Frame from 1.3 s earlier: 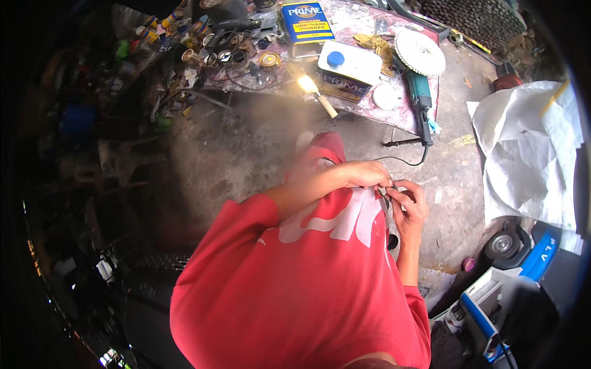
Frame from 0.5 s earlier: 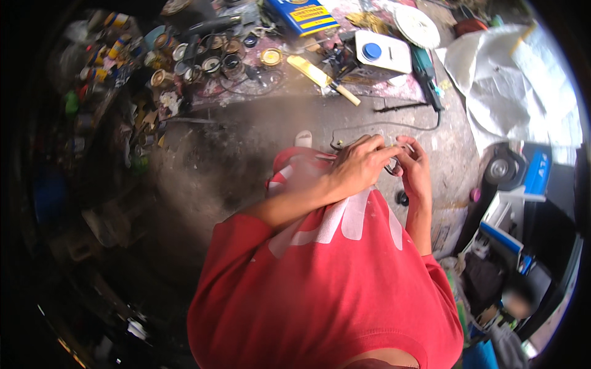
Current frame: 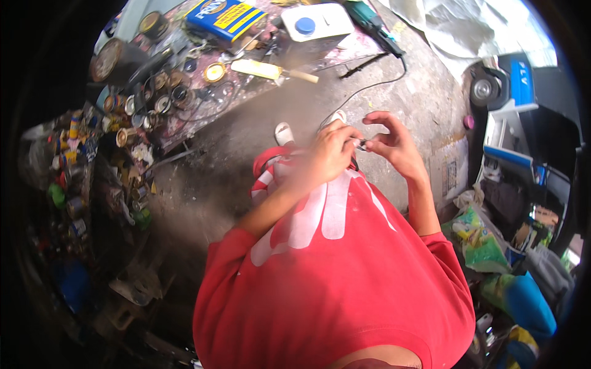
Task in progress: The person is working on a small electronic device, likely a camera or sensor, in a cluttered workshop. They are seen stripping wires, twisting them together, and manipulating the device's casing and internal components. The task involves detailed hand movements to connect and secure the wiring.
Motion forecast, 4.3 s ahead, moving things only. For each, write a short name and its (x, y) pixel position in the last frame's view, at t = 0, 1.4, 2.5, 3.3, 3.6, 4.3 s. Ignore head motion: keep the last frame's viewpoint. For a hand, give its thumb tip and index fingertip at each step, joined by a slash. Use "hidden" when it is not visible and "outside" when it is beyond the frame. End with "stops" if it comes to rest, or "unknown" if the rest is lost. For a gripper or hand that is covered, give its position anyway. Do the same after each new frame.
black power cord with exposed wires: (360, 145) (384, 121) (346, 141) (339, 136) (337, 135) (348, 141)
left hand: (355, 142)/(356, 138) (374, 124)/(377, 121) (343, 131)/(345, 133) (329, 132)/(325, 118) (329, 135)/(328, 132) (338, 147)/(341, 135)
right hand: (370, 145)/(371, 116) (396, 100)/(391, 103) (352, 148)/(364, 142) (348, 133)/(347, 130) (343, 135)/(342, 137) (354, 131)/(349, 140)

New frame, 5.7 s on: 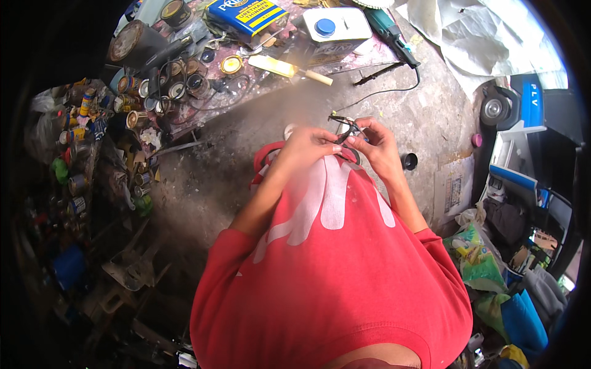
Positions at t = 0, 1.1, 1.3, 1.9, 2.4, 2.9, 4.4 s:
black power cord with exposed wires: (347, 134) (348, 134) (347, 132) (342, 128) (337, 147) (354, 131) (358, 148)
left hand: (337, 148)/(337, 138) (344, 141)/(336, 140) (334, 136)/(337, 134) (334, 113)/(338, 116) (321, 120)/(316, 152) (345, 136)/(342, 123) (324, 142)/(336, 141)
right hand: (349, 139)/(352, 129) (354, 140)/(352, 132) (357, 138)/(352, 132) (350, 133)/(354, 128) (353, 148)/(358, 147) (362, 131)/(363, 134) (371, 159)/(373, 155)

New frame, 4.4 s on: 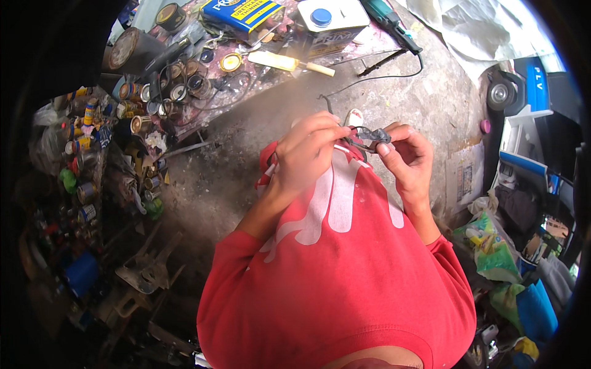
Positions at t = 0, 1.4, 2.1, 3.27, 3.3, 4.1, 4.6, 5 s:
black power cord with exposed wires: (364, 136) (352, 131) (355, 125) (342, 136) (342, 136) (339, 141) (319, 129) (328, 118)
strip of black electrical tape: hidden hidden hidden (346, 159) (346, 159) (357, 157) (367, 78) (368, 78)
left hand: (328, 132)/(340, 130) (338, 126)/(338, 110) (343, 125)/(348, 114) (344, 158)/(344, 158) (344, 156)/(344, 156) (341, 147)/(350, 143) (345, 162)/(351, 160) (325, 145)/(329, 136)
right hand: (377, 147)/(380, 143) (366, 137)/(373, 110) (363, 136)/(369, 111) (348, 121)/(352, 116) (349, 122)/(352, 117) (358, 155)/(358, 148) (373, 71)/(372, 72) (380, 77)/(358, 65)

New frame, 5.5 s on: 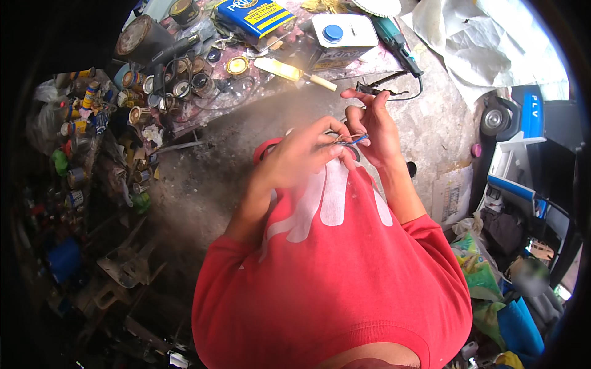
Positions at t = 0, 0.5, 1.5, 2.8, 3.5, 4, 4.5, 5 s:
black power cord with exposed wires: (351, 139) (340, 117) (364, 81) (334, 120) (349, 118) (361, 112) (356, 111) (351, 112)
strip of black electrical tape: (371, 90) (375, 75) (369, 50) stops
left hand: (338, 146)/(342, 142) (332, 115)/(338, 120) (352, 94)/(347, 68) (321, 117)/(323, 121) (343, 117)/(340, 127) (353, 108)/(349, 118) (344, 108)/(342, 105) (340, 110)/(339, 109)
right hand: (388, 89)/(340, 95) (382, 76)/(384, 71) (373, 65)/(369, 45) (344, 123)/(345, 116) (370, 124)/(367, 115) (373, 113)/(372, 109) (366, 108)/(364, 104) (359, 116)/(351, 106)

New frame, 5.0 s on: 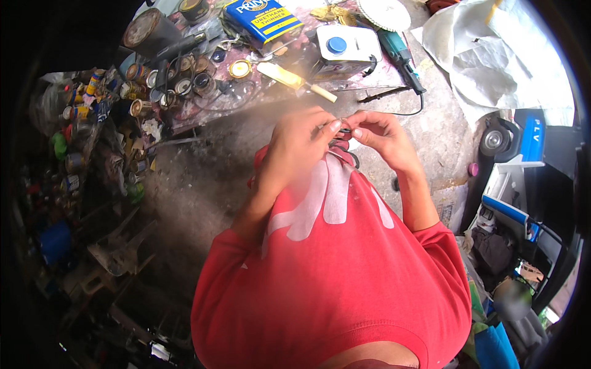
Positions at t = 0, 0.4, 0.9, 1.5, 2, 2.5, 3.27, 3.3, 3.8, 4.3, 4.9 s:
black power cord with exposed wires: (344, 129) (348, 131) (344, 125) (337, 140) (295, 151) (276, 193) (274, 170) (275, 170) (286, 166) (293, 157) (295, 122)
short black cable with plug: hidden hidden hidden hidden hidden (266, 89) (278, 61) (278, 60) (281, 55) (316, 105) (349, 166)
left hand: (333, 126)/(333, 125) (335, 129)/(341, 122) (330, 132)/(338, 121) (326, 144)/(331, 136) (300, 165)/(296, 157) (279, 208)/(279, 209) (271, 192)/(274, 189) (270, 191)/(274, 188) (276, 181)/(279, 176) (280, 168)/(284, 160) (329, 157)/(301, 104)
right hand: (352, 133)/(346, 123) (350, 139)/(351, 133) (343, 127)/(344, 125) (342, 140)/(346, 132) (302, 154)/(294, 141) (267, 91)/(262, 88) (278, 59)/(273, 53) (279, 57)/(274, 52) (297, 32)/(288, 30) (327, 91)/(314, 82) (349, 160)/(339, 159)

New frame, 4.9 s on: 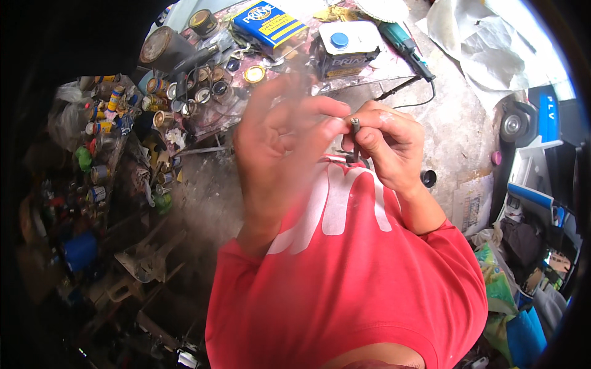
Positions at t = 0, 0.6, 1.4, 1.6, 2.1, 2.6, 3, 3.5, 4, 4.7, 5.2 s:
black power cord with exposed wires: (297, 97) (305, 122) (303, 121) (306, 115) (308, 111) (296, 116) (287, 113) (272, 119) (278, 137) (297, 122) (307, 121)
short black cable with plug: (356, 137) (353, 165) (353, 160) (347, 158) (340, 154) (325, 138) (330, 127) (315, 108) (285, 75) stops
left hand: (332, 124)/(301, 81) (336, 162)/(304, 113) (340, 156)/(310, 117) (335, 152)/(313, 110) (293, 119)/(311, 108) (280, 128)/(293, 109) (270, 125)/(284, 111) (254, 129)/(270, 120) (269, 134)/(273, 125) (292, 128)/(292, 114) (302, 129)/(304, 117)
right hand: (356, 131)/(345, 130) (347, 164)/(343, 164) (345, 165)/(341, 158) (339, 163)/(335, 156) (332, 148)/(332, 139) (324, 142)/(320, 130) (334, 111)/(326, 108) (317, 73)/(304, 75) (285, 133)/(284, 126) (306, 125)/(311, 110) (316, 123)/(323, 110)

